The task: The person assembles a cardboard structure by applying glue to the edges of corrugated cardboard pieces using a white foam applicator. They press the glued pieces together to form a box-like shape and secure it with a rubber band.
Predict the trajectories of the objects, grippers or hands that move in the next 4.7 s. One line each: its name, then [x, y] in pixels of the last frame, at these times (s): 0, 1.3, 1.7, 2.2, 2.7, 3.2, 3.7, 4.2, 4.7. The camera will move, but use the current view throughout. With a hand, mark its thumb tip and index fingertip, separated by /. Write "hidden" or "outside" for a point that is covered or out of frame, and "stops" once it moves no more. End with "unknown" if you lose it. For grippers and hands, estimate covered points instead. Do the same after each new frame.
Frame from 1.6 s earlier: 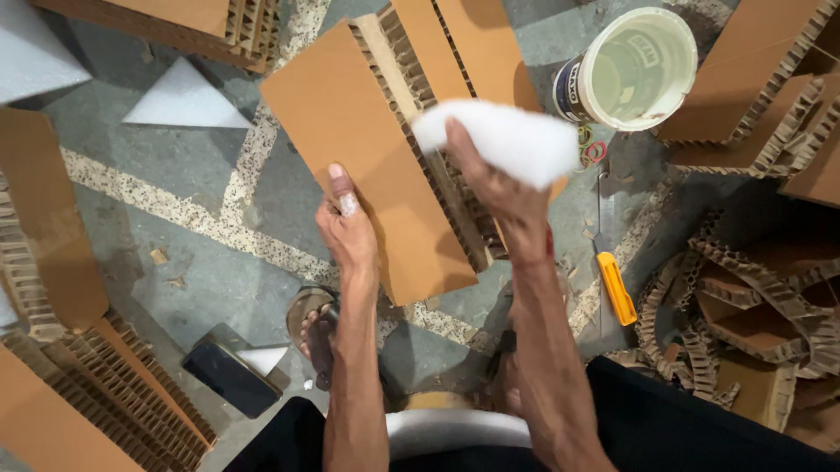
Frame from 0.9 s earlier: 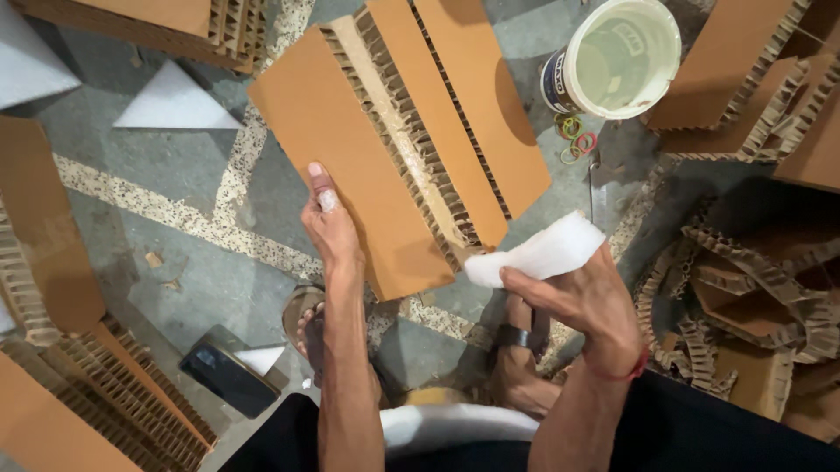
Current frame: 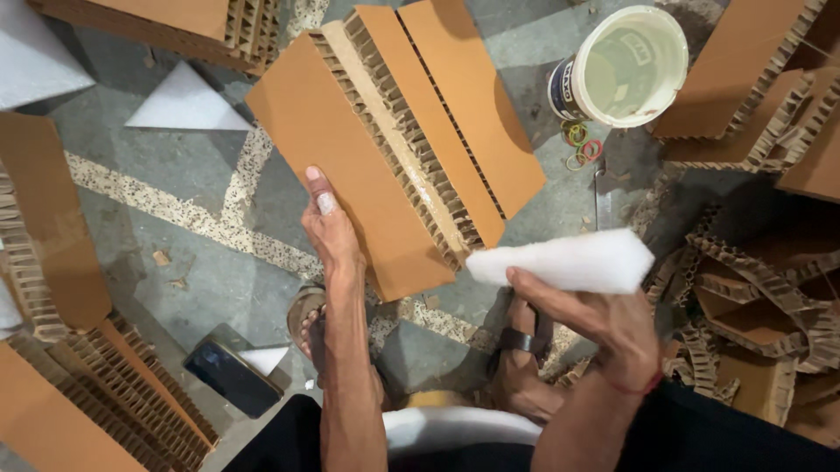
grooved three-panel honeycomb cardboard piece: [398, 142] [433, 154] [433, 160] [439, 164] [439, 160] [437, 162] [456, 184] [454, 177] [447, 181]
white foam applicator: [567, 262] [534, 132] [514, 104] [512, 35] [524, 112] [550, 147] [582, 83] [556, 187] [575, 100]
left hand: [310, 175]/[347, 172] [352, 179]/[365, 189] [352, 178]/[368, 180] [354, 180]/[369, 182] [357, 177]/[374, 198] [354, 185]/[376, 193] [366, 183]/[382, 211] [366, 179]/[378, 207] [361, 186]/[382, 200]
right hand: [536, 281]/[508, 275] [484, 143]/[484, 134] [458, 90]/[475, 75] [458, 37]/[479, 26] [476, 126]/[505, 110] [508, 171]/[509, 156] [500, 61]/[506, 62] [504, 206]/[519, 185] [515, 110]/[523, 90]

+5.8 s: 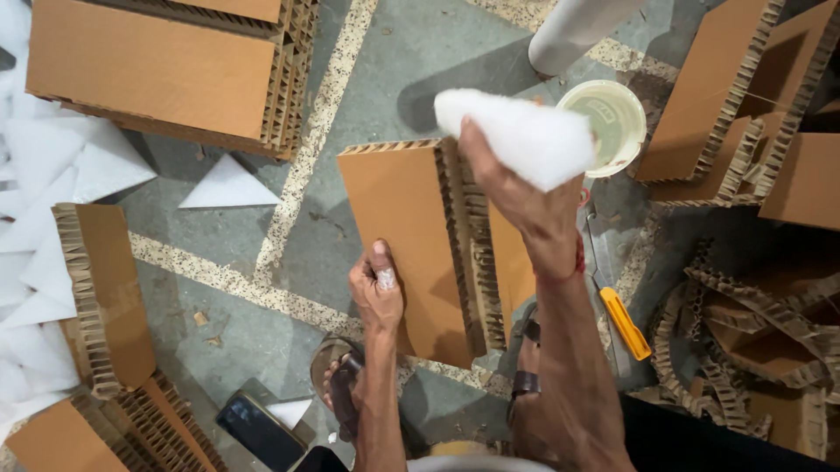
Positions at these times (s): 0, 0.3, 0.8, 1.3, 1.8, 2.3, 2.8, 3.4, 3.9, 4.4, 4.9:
grooved three-panel honeycomb cardboard piece: [454, 236] [460, 232] [428, 218] [417, 220] [418, 216] [406, 214] [398, 216] [403, 213] [412, 218] stops
white foam applicator: [521, 136] [557, 199] [531, 299] [501, 248] [542, 297] [512, 302] [513, 302] [672, 261] [689, 227] [668, 233] [682, 227]
left hand: [378, 245]/[394, 256] [382, 243]/[401, 254] [367, 244]/[385, 256] [348, 239]/[378, 243] [347, 231]/[375, 250] [327, 237]/[363, 237] [323, 236]/[361, 241] [348, 243]/[315, 238] [554, 465]/[552, 446] [579, 462]/[594, 457] [601, 463]/[615, 449]
right hand: [467, 128]/[481, 116] [498, 187]/[513, 177] [522, 327]/[512, 305] [471, 259]/[465, 237] [505, 312]/[511, 279] [492, 331]/[500, 289] [479, 327]/[490, 309] [609, 258]/[640, 244] [627, 219]/[656, 214] [613, 218]/[637, 219] [624, 212]/[677, 205]

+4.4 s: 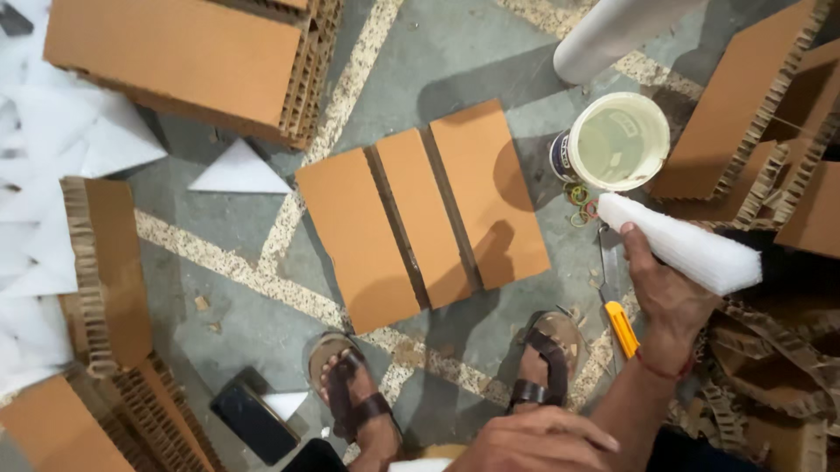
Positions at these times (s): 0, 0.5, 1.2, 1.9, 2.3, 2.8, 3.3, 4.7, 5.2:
grooved three-panel honeycomb cardboard piece: [423, 218] [423, 218] [424, 214] [415, 213] [407, 200] [399, 198] [417, 207] [430, 235] [429, 234]
white foam applicator: [682, 245] [698, 241] [622, 127] [715, 147] [699, 171] [663, 200] [510, 236] [526, 267] [519, 272]
left hand: [577, 471]/[592, 467] outside/[616, 462] [424, 186]/[389, 109] [416, 170]/[386, 113] [394, 161]/[382, 121] [388, 151]/[372, 116] [404, 182]/[399, 146] [434, 223]/[438, 187] [426, 222]/[434, 188]
right hand: [626, 226]/[651, 229] [639, 221]/[694, 218] [606, 147]/[624, 134] [702, 144]/[699, 145] [702, 162]/[688, 166] [666, 196]/[664, 214] [480, 223]/[504, 213] [490, 233]/[499, 215] [495, 245]/[499, 234]

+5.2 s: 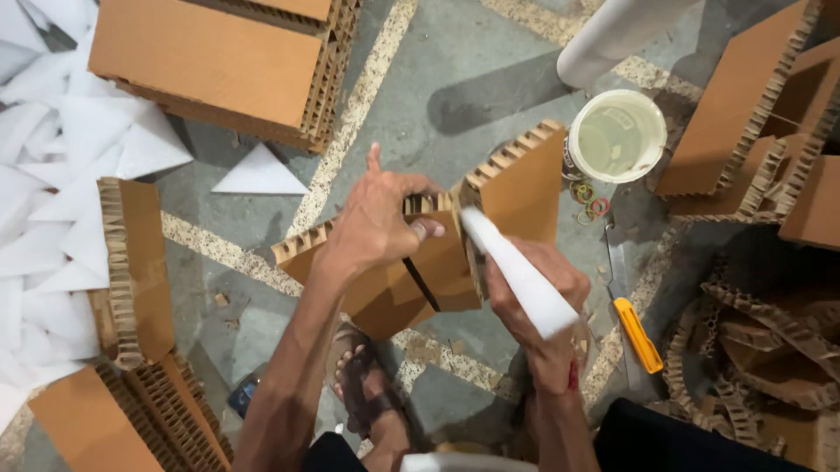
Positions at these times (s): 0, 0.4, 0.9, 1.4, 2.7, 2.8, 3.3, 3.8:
grooved three-panel honeycomb cardboard piece: [436, 241] [429, 240] [424, 234] [426, 231] [432, 219] [432, 219] [425, 216] [426, 205]
white foam applicator: [522, 275] [535, 270] [517, 279] [510, 280] [503, 250] [502, 248] [504, 247] [523, 257]
left hand: [433, 230]/[441, 198] [430, 222]/[434, 186] [416, 215]/[428, 188] [422, 212]/[429, 180] [412, 266]/[418, 268] [430, 295]/[442, 300] [443, 292]/[457, 291] [452, 283]/[456, 268]
right hand: [499, 250]/[503, 239] [498, 243]/[506, 229] [497, 289]/[500, 275] [492, 279]/[495, 264] [479, 261]/[488, 254] [479, 260]/[488, 253] [483, 262]/[488, 243] [503, 280]/[510, 262]

